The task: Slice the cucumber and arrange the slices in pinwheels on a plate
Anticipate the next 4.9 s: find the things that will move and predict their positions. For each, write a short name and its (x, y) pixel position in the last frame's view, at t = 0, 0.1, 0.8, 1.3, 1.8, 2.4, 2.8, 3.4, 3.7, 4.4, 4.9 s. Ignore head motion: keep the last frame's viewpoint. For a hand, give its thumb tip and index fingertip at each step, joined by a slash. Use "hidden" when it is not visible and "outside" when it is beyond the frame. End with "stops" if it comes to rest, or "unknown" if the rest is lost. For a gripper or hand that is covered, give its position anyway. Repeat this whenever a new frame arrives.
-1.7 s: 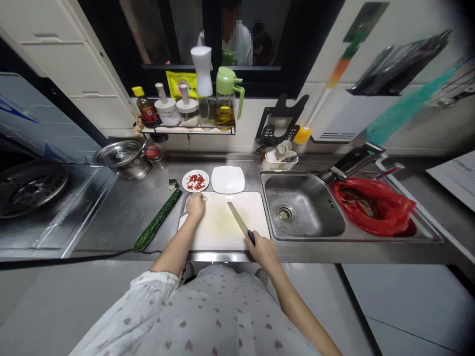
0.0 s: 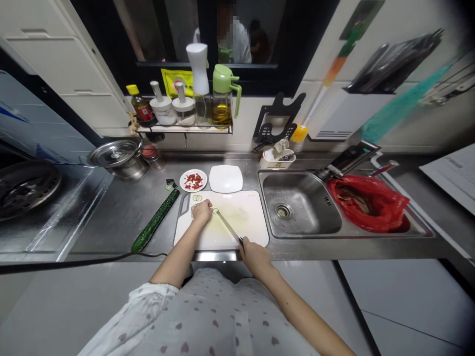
kitchen knife with black handle: (232, 231) (232, 231) (231, 229) (231, 226) (232, 221) (234, 222) (246, 224) (247, 220) stops
thin cucumber slice: (215, 211) (215, 211) (215, 211) (215, 211) (215, 211) (215, 211) (215, 211) (217, 211) (215, 215) (194, 219) (194, 218)
left hand: (211, 208)/(211, 207) (211, 208)/(211, 207) (211, 208)/(211, 207) (211, 208)/(211, 207) (211, 209)/(211, 207) (211, 209)/(211, 207) (211, 208)/(210, 207) (215, 210)/(215, 210) (214, 215)/(212, 216) (192, 220)/(191, 218) (197, 201)/(196, 196)
right hand: (242, 246)/(244, 245) (241, 245)/(243, 245) (239, 242)/(241, 241) (241, 240)/(242, 237) (248, 229)/(246, 228) (247, 230)/(250, 227) (252, 237)/(255, 238) (250, 233)/(254, 234) stops

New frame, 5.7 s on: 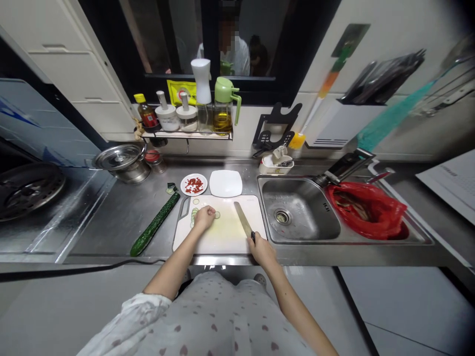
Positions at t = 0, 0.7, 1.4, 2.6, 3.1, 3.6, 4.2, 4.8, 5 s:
kitchen knife with black handle: (246, 223) (232, 237) (232, 236) (234, 228) (234, 228) (244, 223) stops
thin cucumber slice: (217, 215) (217, 217) (217, 217) (217, 217) (217, 217) (217, 217) (217, 216) (196, 226) (193, 226)
left hand: (213, 214)/(214, 212) (213, 214)/(212, 213) (212, 213)/(212, 212) (212, 213)/(212, 213) (212, 214)/(212, 213) (212, 212)/(212, 213) (217, 216)/(215, 217) (196, 226)/(193, 228) (192, 225)/(189, 226)
right hand: (249, 237)/(252, 238) (240, 250)/(244, 251) (240, 251)/(242, 250) (245, 239)/(247, 237) (248, 238)/(249, 237) (251, 234)/(254, 235) (249, 236)/(252, 239) stops

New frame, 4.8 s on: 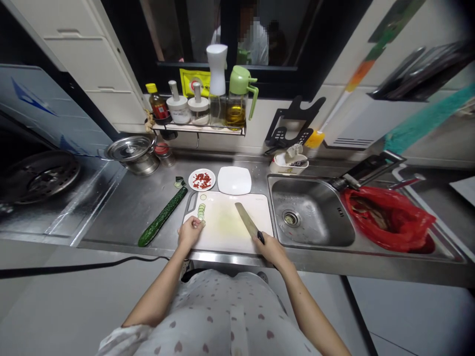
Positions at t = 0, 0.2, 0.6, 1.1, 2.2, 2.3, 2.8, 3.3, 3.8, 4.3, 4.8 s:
kitchen knife with black handle: (251, 224) (250, 225) (250, 225) (250, 225) (251, 224) (251, 224) (250, 223) (241, 232) stops
thin cucumber slice: (203, 197) (203, 197) (203, 197) (203, 197) (223, 209) stops
left hand: (203, 223)/(199, 224) (198, 221)/(196, 222) (199, 218)/(197, 215) (203, 200)/(200, 195) (219, 209)/(220, 207) (220, 211)/(222, 208) (220, 208)/(219, 204) stops
right hand: (255, 237)/(258, 240) (255, 237)/(258, 240) (255, 237)/(257, 240) (255, 238)/(257, 240) (255, 237)/(258, 240) (255, 237)/(258, 240) (254, 237)/(257, 239) (247, 244)/(252, 246) (248, 246)/(253, 247) (246, 244)/(250, 245) (245, 241)/(248, 242)

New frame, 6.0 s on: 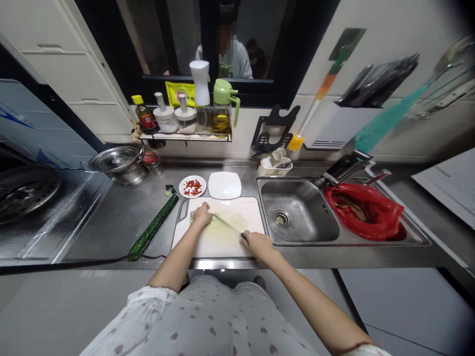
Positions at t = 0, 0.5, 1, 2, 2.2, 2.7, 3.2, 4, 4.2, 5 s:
kitchen knife with black handle: (233, 228) (236, 229) (238, 232) (258, 228) stops
white square plate: (225, 185) (225, 185) (225, 185) (225, 185) (225, 185) (225, 185) (225, 185) (226, 184) (226, 185) (226, 199)
thin cucumber slice: (215, 217) (214, 216) (214, 221) (191, 232) (191, 232) (191, 232) (192, 228) hidden hidden hidden
left hand: (211, 214)/(208, 209) (212, 217)/(213, 214) (213, 222)/(213, 219) (189, 231)/(187, 232) (188, 231)/(187, 232) (189, 232)/(188, 231) (192, 227)/(191, 224) (214, 197)/(211, 196) (214, 198)/(213, 198) (211, 214)/(208, 213)
right hand: (242, 239)/(246, 237) (243, 242)/(247, 243) (244, 245)/(248, 247) (260, 231)/(263, 236) (260, 230)/(263, 235) (258, 231)/(263, 229) (259, 223)/(264, 218) (241, 192)/(243, 192) (241, 192)/(243, 192) (244, 210)/(244, 211)

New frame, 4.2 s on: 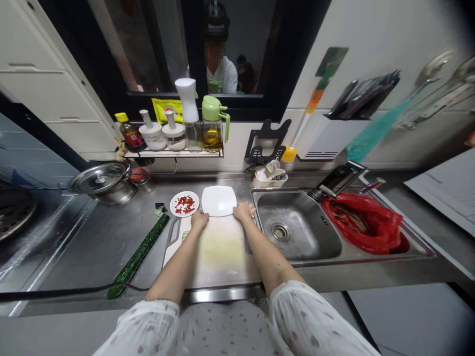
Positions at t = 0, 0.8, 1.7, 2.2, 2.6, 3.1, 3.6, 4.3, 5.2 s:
white square plate: (219, 201) (219, 219) (216, 245) stops
thin cucumber slice: hidden hidden (181, 259) (181, 259) (181, 259) (180, 259) (204, 252) (210, 243) (209, 244)
left hand: (207, 215)/(206, 215) (204, 235)/(201, 234) (201, 266)/(195, 264) (194, 263)/(190, 264) (181, 260)/(176, 257) (181, 258)/(178, 260) (202, 250)/(199, 249) (206, 241)/(206, 242) (211, 241)/(205, 229)
right hand: (236, 207)/(237, 207) (239, 228)/(239, 229) (235, 255)/(236, 255) (237, 256)/(237, 256) (237, 257)/(237, 256) (238, 256)/(239, 251) (214, 249)/(211, 245) (215, 241)/(210, 241) (213, 243)/(212, 246)

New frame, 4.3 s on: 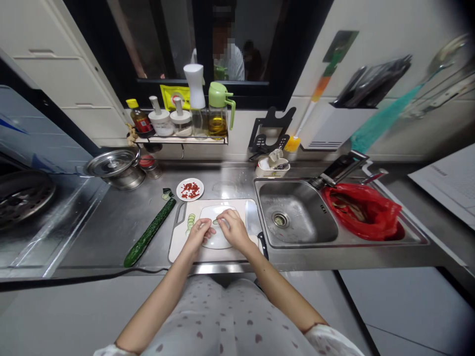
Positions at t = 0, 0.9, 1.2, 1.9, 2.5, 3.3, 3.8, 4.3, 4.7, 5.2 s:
thin cucumber slice: (215, 222) (215, 222) (215, 222) (217, 222) (217, 217) (218, 214) stops
left hand: (212, 219)/(211, 222) (216, 219)/(211, 210) (216, 219)/(213, 209) (214, 221)/(217, 213) (215, 218)/(217, 213) (217, 213)/(218, 212) (216, 211)/(217, 209) (216, 210)/(217, 209) (216, 211)/(217, 209) (201, 221)/(202, 217)

